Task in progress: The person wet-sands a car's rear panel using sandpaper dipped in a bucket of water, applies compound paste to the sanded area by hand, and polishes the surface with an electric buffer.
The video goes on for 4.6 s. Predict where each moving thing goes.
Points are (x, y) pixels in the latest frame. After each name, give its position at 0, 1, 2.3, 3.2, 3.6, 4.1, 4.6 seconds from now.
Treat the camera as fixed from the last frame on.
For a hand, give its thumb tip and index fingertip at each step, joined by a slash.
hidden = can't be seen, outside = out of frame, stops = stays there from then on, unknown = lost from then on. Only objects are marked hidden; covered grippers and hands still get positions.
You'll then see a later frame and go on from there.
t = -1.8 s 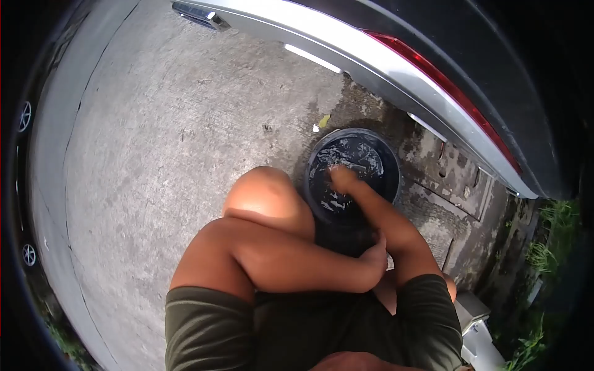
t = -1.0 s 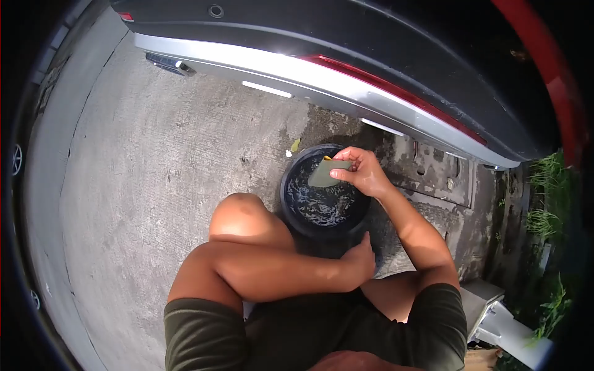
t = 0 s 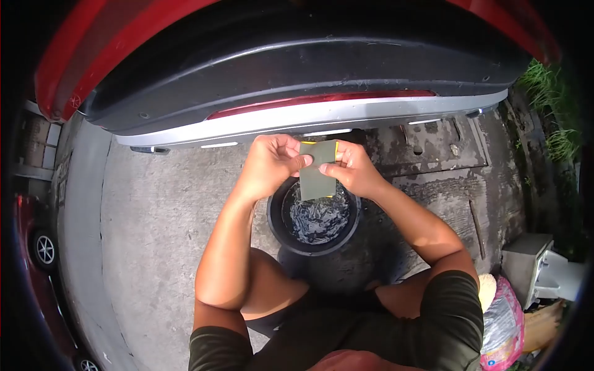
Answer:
folded gray-green sandpaper: (317, 171) (324, 167) hidden (515, 25) (521, 25) (526, 32) (537, 39)
left hand: (310, 159)/(306, 157) (312, 145)/(308, 149) (321, 145)/(314, 144) (342, 263)/(357, 243) (348, 262)/(360, 242) stops
right hand: (318, 169)/(314, 156) (327, 153)/(322, 151) (320, 210)/(319, 206) outside/(513, 16) unknown

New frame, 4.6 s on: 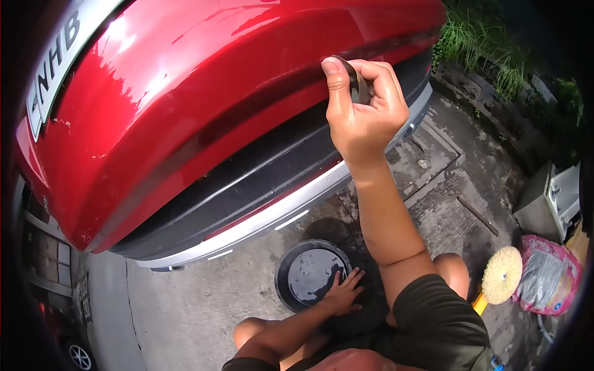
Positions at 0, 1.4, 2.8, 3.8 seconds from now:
folded gray-green sandpaper: (351, 79) (379, 70) (354, 81) (286, 115)
right hand: (311, 65)/(333, 74) (367, 48)/(375, 56) (341, 57)/(353, 66) (281, 83)/(300, 86)

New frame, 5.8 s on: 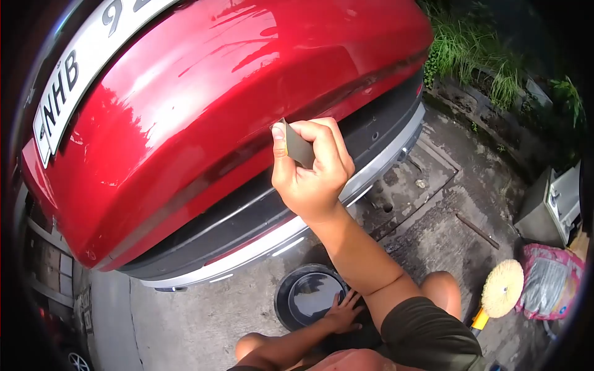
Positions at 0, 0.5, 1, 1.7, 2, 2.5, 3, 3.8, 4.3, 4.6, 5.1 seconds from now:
folded gray-green sandpaper: (298, 146) (281, 155) (324, 132) (314, 202) (295, 294) (301, 299) (305, 303) (290, 287) (293, 218) (295, 153) (275, 137)
left hand: (360, 326)/(361, 306) (359, 327)/(363, 302) (360, 326)/(364, 302) (358, 330)/(364, 306) (371, 351)/(381, 334) (364, 341)/(369, 332) (363, 341)/(368, 334) (361, 342)/(366, 330) (354, 345)/(362, 325) (353, 338)/(360, 318) (356, 338)/(364, 319)
right hand: (292, 117)/(308, 122) (276, 128)/(293, 130) (288, 121)/(301, 127) (293, 199)/(301, 196) (294, 292)/(302, 290) (307, 300)/(306, 287) (302, 298)/(303, 295) (288, 288)/(289, 284) (269, 219)/(274, 210) (264, 152)/(276, 137) (262, 138)/(262, 119)

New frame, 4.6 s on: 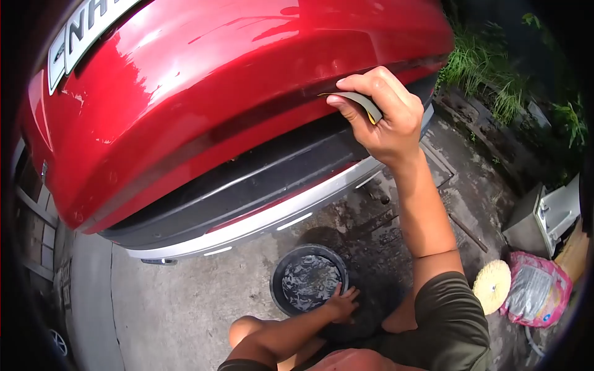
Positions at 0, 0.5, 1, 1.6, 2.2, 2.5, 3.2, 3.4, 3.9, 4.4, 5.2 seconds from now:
folded gray-green sandpaper: (360, 103) (342, 86) (332, 85) (334, 93) (437, 70) (415, 66) (405, 65) (416, 59) (393, 65) (345, 84) (373, 76)
right hand: (329, 98)/(346, 85) (324, 87)/(336, 67) (320, 90)/(329, 66) (319, 94)/(330, 68) (411, 72)/(425, 59) (396, 65)/(413, 57) (390, 69)/(407, 56) (395, 65)/(412, 53) (366, 73)/(383, 55) (327, 85)/(342, 64) (337, 80)/(356, 61)

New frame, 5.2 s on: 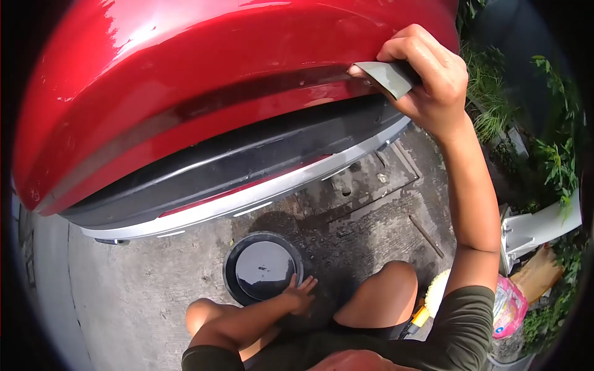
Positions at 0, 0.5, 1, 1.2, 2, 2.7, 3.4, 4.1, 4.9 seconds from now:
folded gray-green sandpaper: (388, 77) (400, 75) (418, 87) (421, 87) (401, 91) (418, 152) (455, 162) (254, 272) hidden
right hand: (341, 70)/(374, 55) (382, 70)/(410, 64) (408, 67)/(413, 79) (410, 67)/(414, 81) (389, 73)/(392, 88) (440, 138)/(422, 137) (477, 155)/(462, 150) (262, 265)/(251, 263) (265, 278)/(263, 276)

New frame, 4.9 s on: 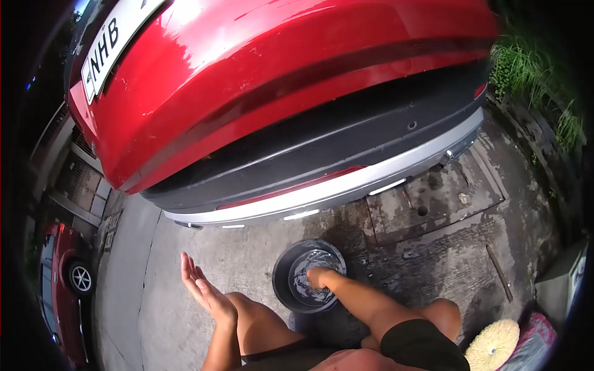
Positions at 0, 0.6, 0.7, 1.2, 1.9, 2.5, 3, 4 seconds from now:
left hand: (197, 287)/(186, 267) (323, 34)/outside (340, 29)/outside (412, 44)/outside (498, 140)/(524, 114) (227, 278)/(233, 279) (253, 298)/(261, 299) (311, 320)/(321, 302)
right hand: (312, 284)/(312, 281) (319, 282)/(316, 278) (319, 282)/(317, 278) (321, 281)/(318, 277) (317, 282)/(315, 277) (315, 282)/(315, 277) (313, 276)/(317, 277) (376, 269)/(379, 248)

